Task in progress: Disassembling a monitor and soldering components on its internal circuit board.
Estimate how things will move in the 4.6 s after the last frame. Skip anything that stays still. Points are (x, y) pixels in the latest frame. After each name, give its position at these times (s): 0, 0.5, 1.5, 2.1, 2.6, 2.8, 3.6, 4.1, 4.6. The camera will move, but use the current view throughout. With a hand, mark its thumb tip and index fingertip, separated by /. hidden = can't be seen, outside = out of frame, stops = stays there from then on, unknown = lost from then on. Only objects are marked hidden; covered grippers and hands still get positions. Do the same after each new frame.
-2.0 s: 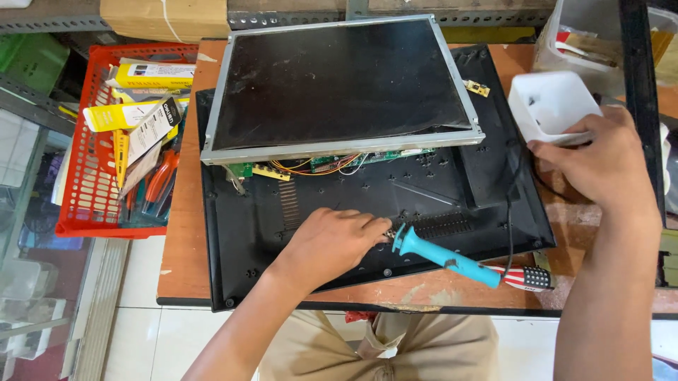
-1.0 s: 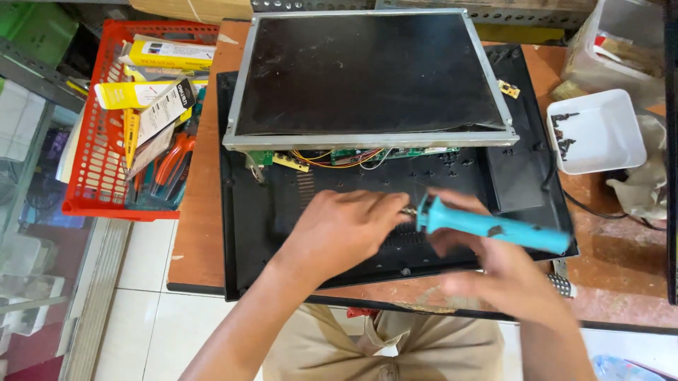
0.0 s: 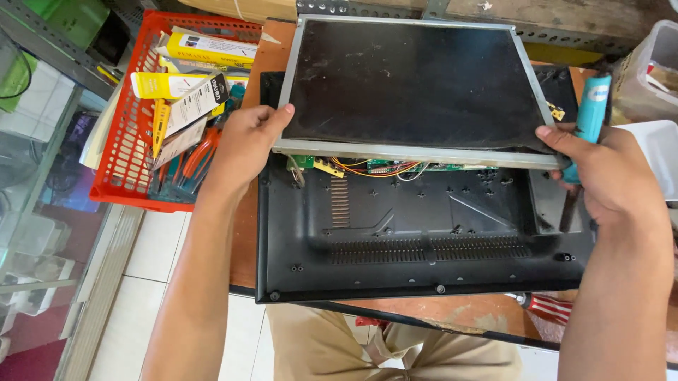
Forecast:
turquoise soldering iron: (583, 143) (594, 140) (632, 103) (616, 69) (595, 127) (559, 121) (519, 137) (445, 129) (414, 142)
metal-framed LCD panel: (411, 89) (405, 100) (445, 71) (413, 34) (394, 28) (395, 30) (396, 28) (391, 18) (385, 18)
left hand: (290, 107)/(261, 139) (272, 118)/(243, 153) (225, 100)/(231, 84) (283, 45)/(279, 49) (276, 16)/(271, 6) (273, 15)/(269, 9) (273, 16)/(275, 24) (283, 24)/(283, 19) (280, 27)/(284, 36)
right hand: (540, 131)/(546, 136) (551, 123)/(560, 106) (596, 65)/(612, 40) (607, 22)/(609, 38) (632, 76)/(573, 80) (593, 82)/(538, 104) (551, 94)/(498, 128) (444, 108)/(412, 120) (414, 132)/(384, 123)

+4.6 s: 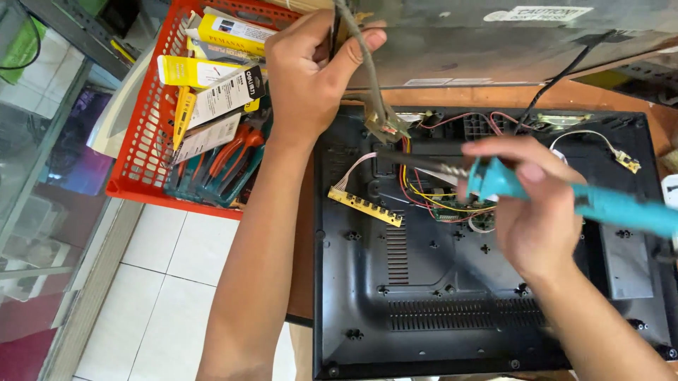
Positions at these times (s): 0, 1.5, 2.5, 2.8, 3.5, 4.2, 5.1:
turquoise soldering iron: (514, 184) (601, 244) (654, 314) (637, 304) (560, 270) (558, 252) (547, 268)
metal-framed LCD panel: (498, 37) (533, 88) (546, 168) (538, 174) (516, 174) (506, 167) (506, 168)
long green circuit board: (386, 124) (386, 124) (386, 124) (386, 124) (386, 124) (386, 124) (388, 283)
left hand: (376, 35)/(370, 44) (399, 97)/(366, 98) (430, 189)/(441, 189) (429, 200)/(430, 214) (413, 225)/(422, 228) (388, 228)/(354, 265) (372, 274)/(353, 300)
right hand: (521, 175)/(472, 155) (649, 229)/(626, 202) outside/(647, 249) (620, 252)/(594, 241) (538, 283)/(550, 245) (560, 248)/(564, 231) (561, 263)/(550, 249)

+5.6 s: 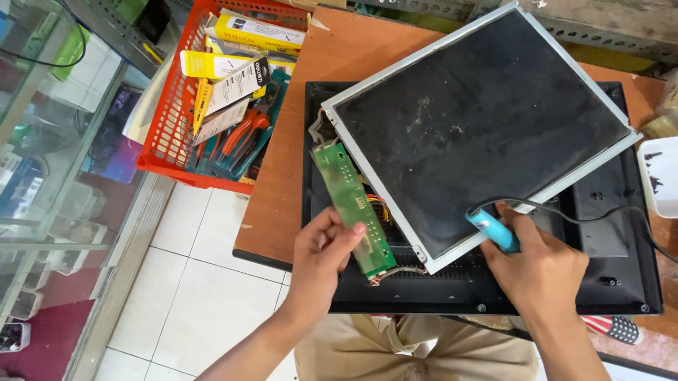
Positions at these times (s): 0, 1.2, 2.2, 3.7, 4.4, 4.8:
turquoise soldering iron: (496, 231) (495, 240) (510, 260) (494, 277) (491, 280) (484, 283)
long green circuit board: (354, 208) (357, 195) (361, 190) (356, 185) stops
left hand: (362, 226)/(355, 238) (350, 212)/(335, 230) (367, 217)/(361, 224) (374, 233)/(366, 223) (357, 210)/(357, 224) (362, 211)/(353, 223)
right hand: (503, 236)/(502, 207) (500, 218)/(460, 216) (496, 249)/(508, 247) (476, 264)/(479, 257) (473, 269)/(475, 263) (465, 270)/(467, 268)

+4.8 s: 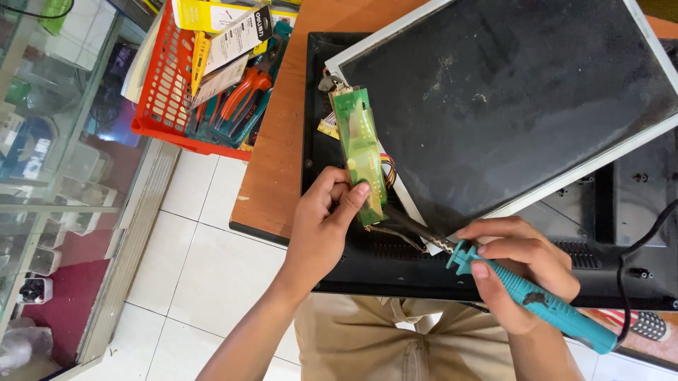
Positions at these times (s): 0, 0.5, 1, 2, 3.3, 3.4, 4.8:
turquoise soldering iron: (498, 273) (504, 273) (498, 271) (503, 270) (512, 273) (513, 274) (521, 262)
long green circuit board: (360, 156) (361, 156) (364, 156) (371, 155) (373, 159) (373, 161) (362, 167)
left hand: (365, 186)/(355, 199) (374, 192)/(360, 202) (370, 189)/(359, 203) (367, 194)/(373, 192) (365, 203)/(376, 191) (363, 203)/(375, 192) (351, 182)/(346, 211)
right hand: (477, 258)/(480, 255) (481, 255)/(483, 254) (476, 252)/(479, 250) (478, 252)/(482, 250) (487, 256)/(488, 251) (488, 255)/(488, 252) (506, 249)/(505, 235)

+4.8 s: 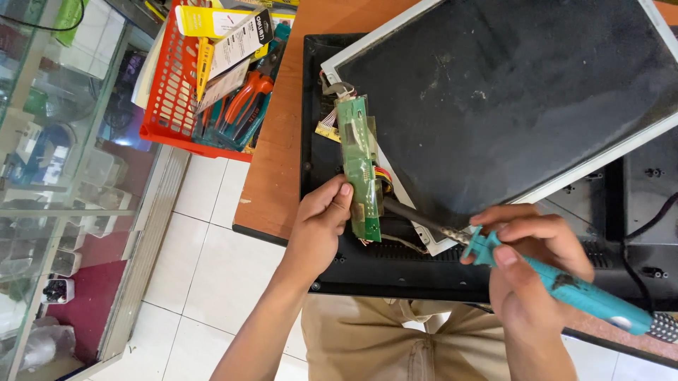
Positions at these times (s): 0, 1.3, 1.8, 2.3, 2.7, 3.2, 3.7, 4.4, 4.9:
turquoise soldering iron: (517, 265) (537, 234) (507, 220) (460, 180) stops
long green circuit board: (359, 168) (364, 161) (372, 164) (373, 164) (372, 161) (371, 160) stops
left hand: (349, 184)/(344, 213) (352, 184)/(354, 207) (361, 189)/(369, 198) (362, 187)/(372, 195) (361, 187)/(370, 195) (361, 188)/(360, 210) (357, 187)/(358, 211) (358, 188)/(365, 207) (354, 184)/(375, 178)
right hand: (505, 250)/(504, 236) (524, 220)/(528, 212) (504, 254)/(520, 201) (489, 219)/(466, 245) (397, 261)/(410, 224) (371, 233)/(376, 183) (375, 225)/(379, 185) (372, 209)/(385, 167) (390, 195)/(389, 163)

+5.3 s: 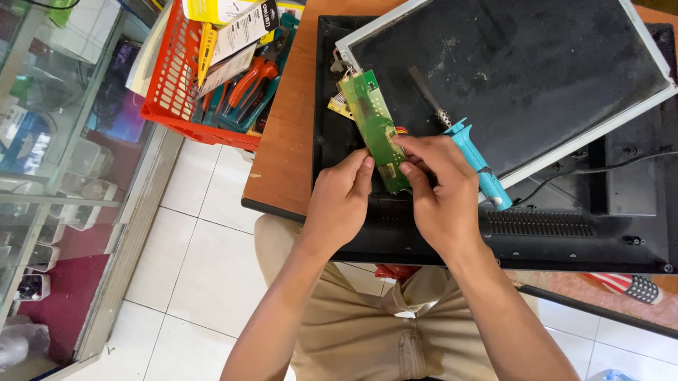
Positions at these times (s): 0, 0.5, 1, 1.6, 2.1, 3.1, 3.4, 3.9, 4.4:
long green circuit board: (377, 131) (379, 127) (383, 125) (391, 112) (396, 116) stops
left hand: (364, 158)/(383, 161) (367, 155)/(382, 152) (367, 152)/(379, 151) (387, 182)/(387, 145) (398, 186)/(390, 145) (370, 176)/(371, 166) (372, 170)/(371, 168) (365, 170)/(368, 179) (365, 170)/(370, 178)
right hand: (409, 159)/(398, 134) (383, 178)/(389, 138) (384, 194)/(393, 138) (392, 181)/(394, 157) (403, 181)/(399, 162) (390, 183)/(391, 178) (389, 182)/(391, 178) (390, 181)/(390, 180) (397, 171)/(408, 172)

